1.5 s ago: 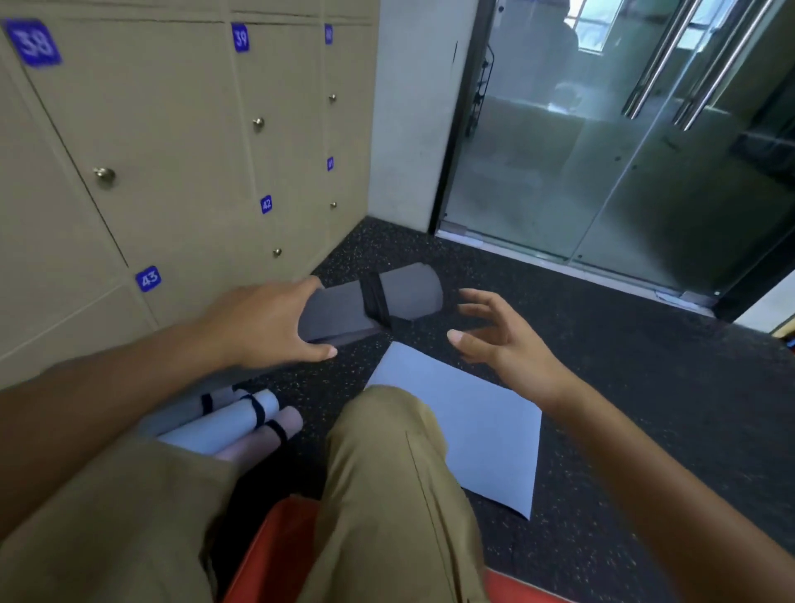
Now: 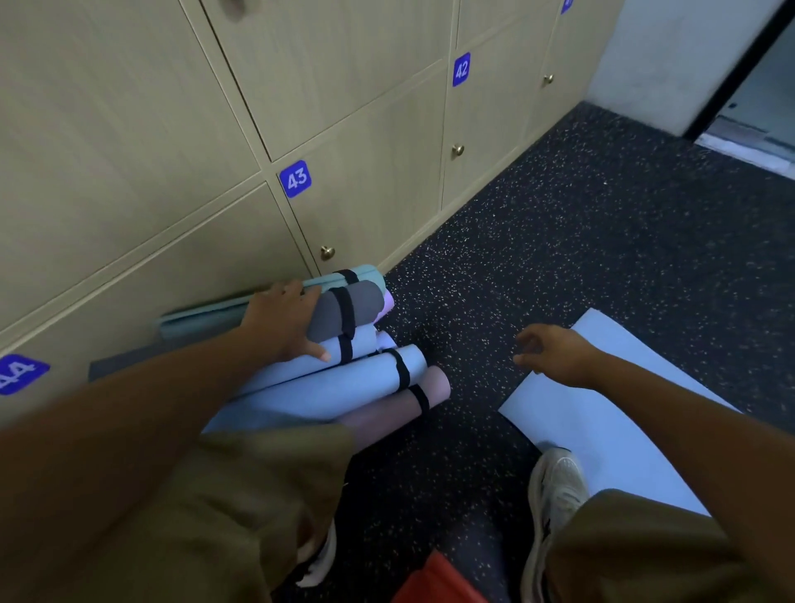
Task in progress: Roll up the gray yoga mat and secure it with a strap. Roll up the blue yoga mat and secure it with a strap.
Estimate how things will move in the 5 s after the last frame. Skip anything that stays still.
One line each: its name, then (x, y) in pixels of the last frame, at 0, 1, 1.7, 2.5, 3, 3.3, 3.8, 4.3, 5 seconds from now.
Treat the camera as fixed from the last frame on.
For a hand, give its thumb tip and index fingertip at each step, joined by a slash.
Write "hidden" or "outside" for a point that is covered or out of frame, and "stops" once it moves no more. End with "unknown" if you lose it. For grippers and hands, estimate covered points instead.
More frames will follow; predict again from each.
rolled gray yoga mat with strap: (292, 320) (380, 420) stops
light blue yoga mat: (615, 423) (615, 423) (679, 451) (740, 403) outside outside (628, 328) (573, 296) (512, 296)
left hand: (333, 360)/(314, 287) (459, 370)/(451, 345) (472, 372)/(465, 359) (551, 376)/(547, 355) outside unknown
right hand: (516, 360)/(519, 342) (511, 397)/(518, 369) (508, 408)/(524, 391) outside outside unknown

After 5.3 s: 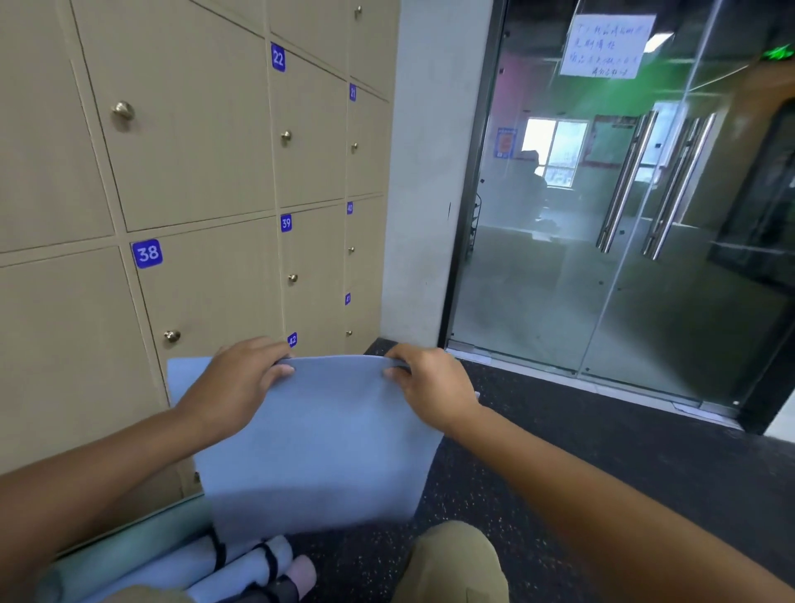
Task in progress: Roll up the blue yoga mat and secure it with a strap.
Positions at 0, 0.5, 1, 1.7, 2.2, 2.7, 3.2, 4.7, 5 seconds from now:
light blue yoga mat: (320, 441) (327, 524) outside outside outside outside outside outside outside
left hand: (284, 365)/(276, 378) (259, 454)/(231, 477) outside outside outside outside outside outside outside
right hand: (391, 367)/(389, 363) (449, 452)/(438, 446) outside outside outside outside outside outside outside

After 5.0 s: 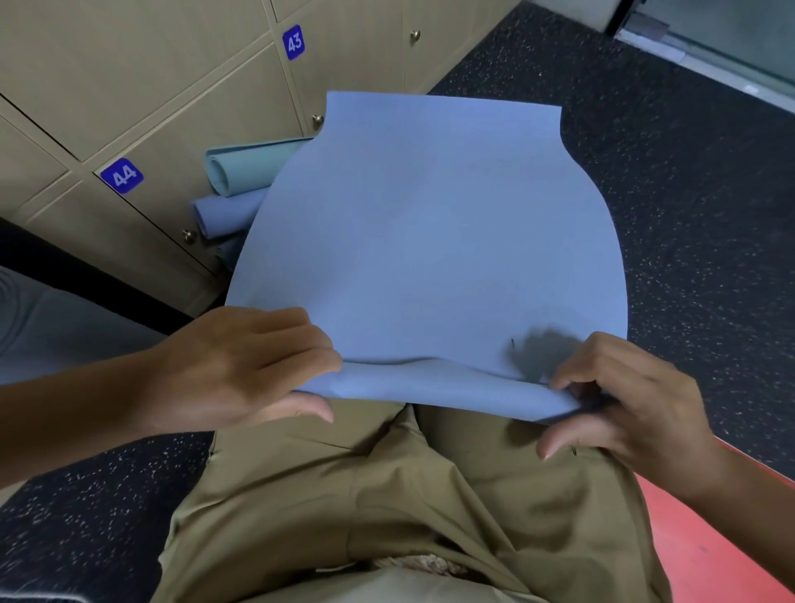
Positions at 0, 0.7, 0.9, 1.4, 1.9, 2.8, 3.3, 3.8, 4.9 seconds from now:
light blue yoga mat: (432, 261) (441, 241) (439, 237) (433, 230) (434, 215) (432, 199) (427, 186) (428, 175) (430, 153)
left hand: (321, 400)/(318, 381) (341, 328)/(332, 336) (344, 320)/(339, 321) (360, 318)/(338, 309) (367, 295)/(349, 286) (372, 260)/(359, 263) (386, 263)/(366, 243) (390, 225)/(379, 232) (409, 193)/(397, 198)
right hand: (527, 429)/(558, 385) (542, 358)/(555, 358) (538, 349)/(557, 353) (530, 313)/(564, 317) (518, 325)/(546, 310) (504, 281)/(528, 273) (500, 239)/(519, 261) (503, 224)/(515, 232) (490, 214)/(505, 205)

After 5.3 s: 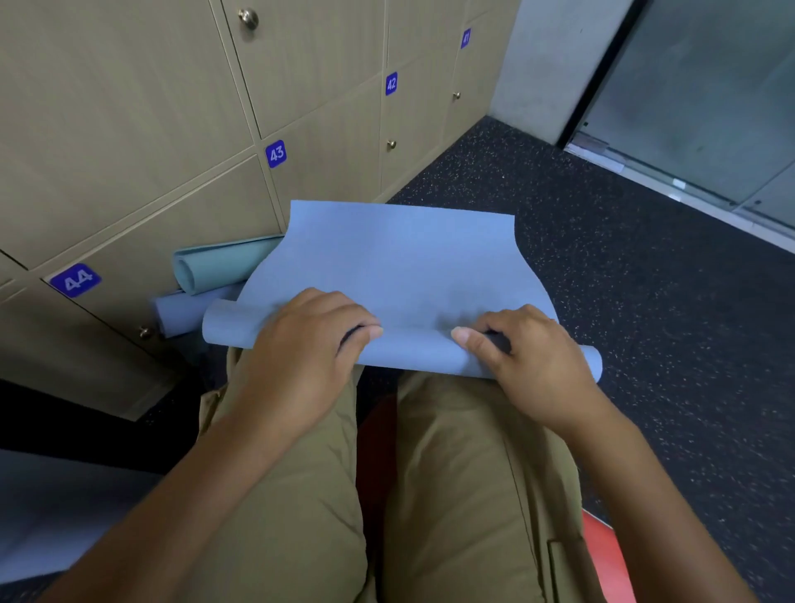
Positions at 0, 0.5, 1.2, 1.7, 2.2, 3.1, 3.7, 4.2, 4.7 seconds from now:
light blue yoga mat: (401, 296) (407, 293) (411, 290) (422, 288) (416, 284) (423, 281) (438, 235) (462, 281) (446, 524)
left hand: (377, 329)/(372, 330) (397, 320)/(379, 317) (415, 332)/(392, 300) (418, 287)/(391, 290) (420, 314)/(373, 271) (407, 283)/(370, 255) (416, 248)/(360, 206) (424, 321)/(343, 235) outside/(347, 492)
right hand: (456, 324)/(474, 355) (459, 335)/(471, 323) (456, 289)/(464, 313) (456, 293)/(466, 293) (457, 259)/(466, 288) (449, 250)/(457, 275) (470, 233)/(510, 219) (511, 328)/(564, 250) outside/(547, 510)

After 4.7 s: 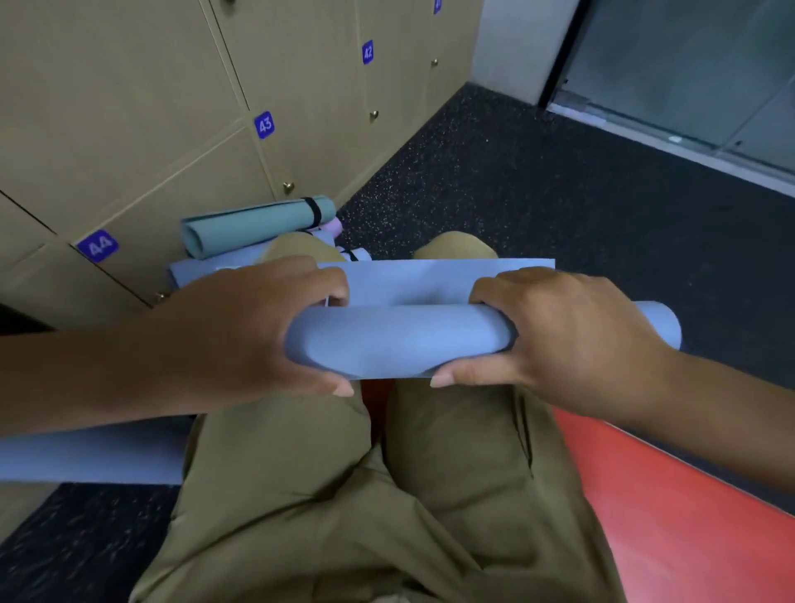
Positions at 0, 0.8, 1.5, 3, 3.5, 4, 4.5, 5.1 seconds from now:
light blue yoga mat: (407, 329) (393, 377) (394, 355) (398, 296) (407, 274) (421, 226) (482, 131) (451, 195)
left hand: (358, 399)/(336, 320) (364, 448)/(355, 382) (368, 388)/(367, 353) (393, 331)/(387, 272) (422, 294)/(394, 250) (446, 258)/(412, 215) (501, 159)/(481, 146) (491, 222)/(457, 167)
right hand: (444, 383)/(488, 331) (436, 428)/(449, 382) (438, 389)/(441, 340) (444, 284)/(441, 262) (456, 272)/(461, 252) (515, 209)/(536, 177) (618, 43)/outside (470, 140)/(486, 10)

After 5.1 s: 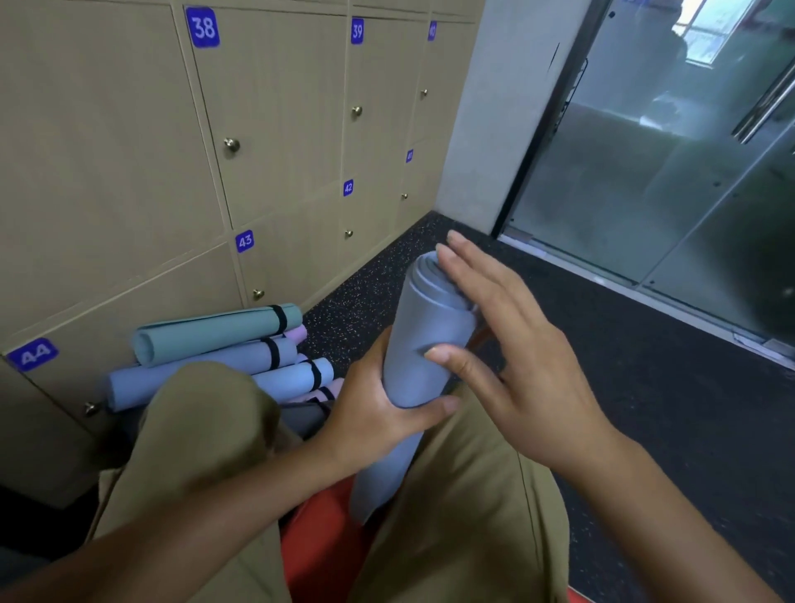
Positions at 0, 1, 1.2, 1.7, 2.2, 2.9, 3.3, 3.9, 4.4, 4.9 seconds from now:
light blue yoga mat: (416, 373) (488, 399) (503, 416) (449, 437) (474, 442) (465, 439) (464, 442) (452, 441) stops
black elastic strap loop: hidden hidden outside outside outside outside outside outside (782, 545) (761, 513)
left hand: (453, 393)/(423, 334) (542, 429)/(500, 374) (552, 476)/(511, 399) (590, 510)/(533, 430) (616, 527)/(552, 444) (606, 514)/(542, 438) (607, 517)/(542, 440) (603, 512)/(544, 431) (603, 509)/(548, 429) (603, 530)/(548, 435)
right hand: (435, 341)/(449, 249) (559, 369)/(581, 323) (578, 420)/(603, 387) outside/(687, 576) outside outside outside (731, 577)/(672, 510) (736, 549)/(684, 495) (664, 509)/(680, 479)

